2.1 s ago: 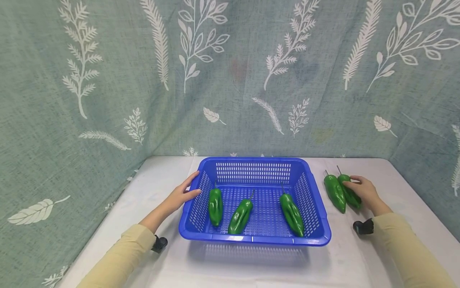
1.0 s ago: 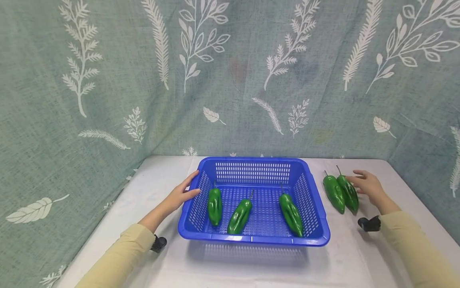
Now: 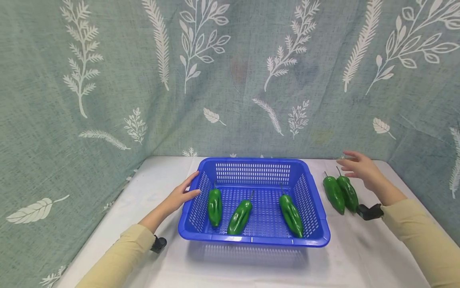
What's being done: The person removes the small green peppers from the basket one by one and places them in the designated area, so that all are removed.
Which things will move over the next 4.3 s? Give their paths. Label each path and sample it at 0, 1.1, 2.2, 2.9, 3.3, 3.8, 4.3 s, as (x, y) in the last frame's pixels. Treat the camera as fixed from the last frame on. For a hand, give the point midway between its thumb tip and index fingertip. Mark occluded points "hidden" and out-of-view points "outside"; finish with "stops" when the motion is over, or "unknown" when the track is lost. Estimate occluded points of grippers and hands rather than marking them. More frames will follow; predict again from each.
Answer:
green pepper: (240, 218) (240, 218) (240, 218) (240, 218) (239, 218) (231, 216) (230, 216)
right hand: (331, 155) (280, 161) (248, 184) (240, 197) (239, 196) (233, 198) (224, 204)

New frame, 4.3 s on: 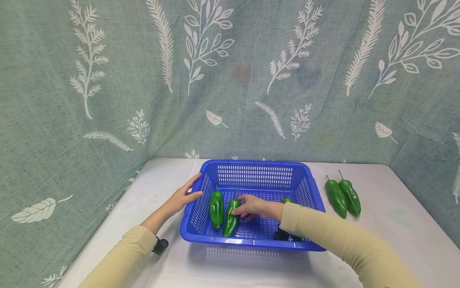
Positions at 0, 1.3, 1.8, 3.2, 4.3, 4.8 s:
green pepper: (231, 218) (238, 208) (248, 203) (298, 165) (341, 153) (355, 157)
right hand: (226, 206) (231, 191) (241, 186) (287, 144) (332, 136) (347, 141)

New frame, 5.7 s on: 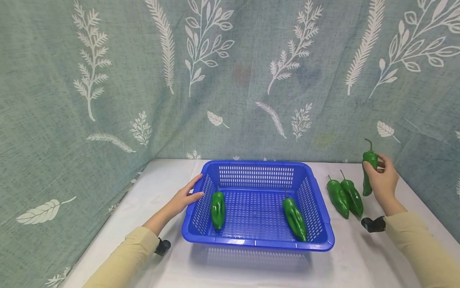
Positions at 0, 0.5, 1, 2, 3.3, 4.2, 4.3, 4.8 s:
green pepper: (369, 172) (370, 180) (369, 187) (365, 197) stops
right hand: (364, 157) (363, 166) (360, 174) (355, 187) (358, 173) (349, 159) (347, 158) (330, 153)

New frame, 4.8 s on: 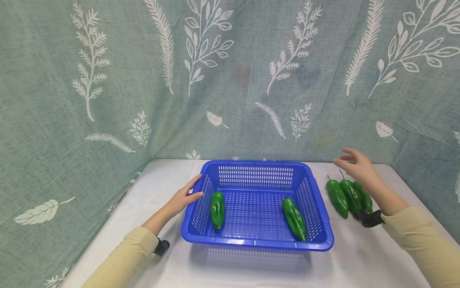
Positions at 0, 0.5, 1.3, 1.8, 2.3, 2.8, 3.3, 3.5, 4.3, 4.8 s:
green pepper: (294, 219) (294, 219) (294, 219) (294, 219) (294, 219) (292, 219) (288, 223) (288, 223) stops
right hand: (329, 153) (308, 153) (280, 166) (270, 171) (267, 181) (266, 189) (263, 203) (263, 210) (265, 217) (263, 212)

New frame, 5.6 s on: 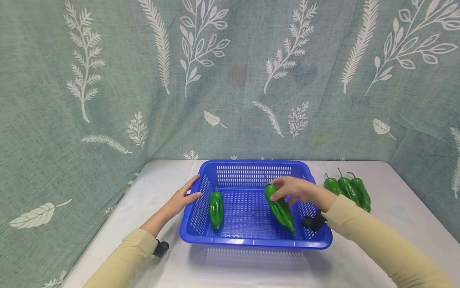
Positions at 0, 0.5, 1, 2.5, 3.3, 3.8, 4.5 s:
green pepper: (280, 208) (278, 200) (285, 194) (339, 176) (361, 165) (370, 172) (372, 182)
right hand: (261, 192) (263, 184) (271, 176) (327, 156) (352, 149) (360, 156) (362, 167)

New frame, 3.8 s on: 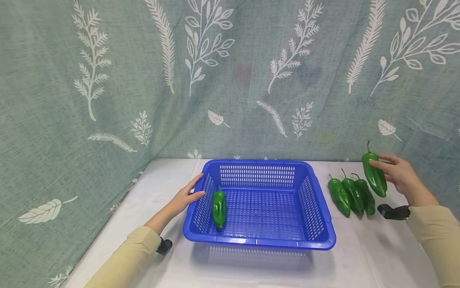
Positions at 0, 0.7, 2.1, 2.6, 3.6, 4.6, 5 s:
green pepper: (374, 174) (377, 184) (379, 197) (379, 197) (377, 193) stops
right hand: (365, 157) (367, 169) (373, 185) (372, 185) (373, 181) (356, 154) (340, 146)

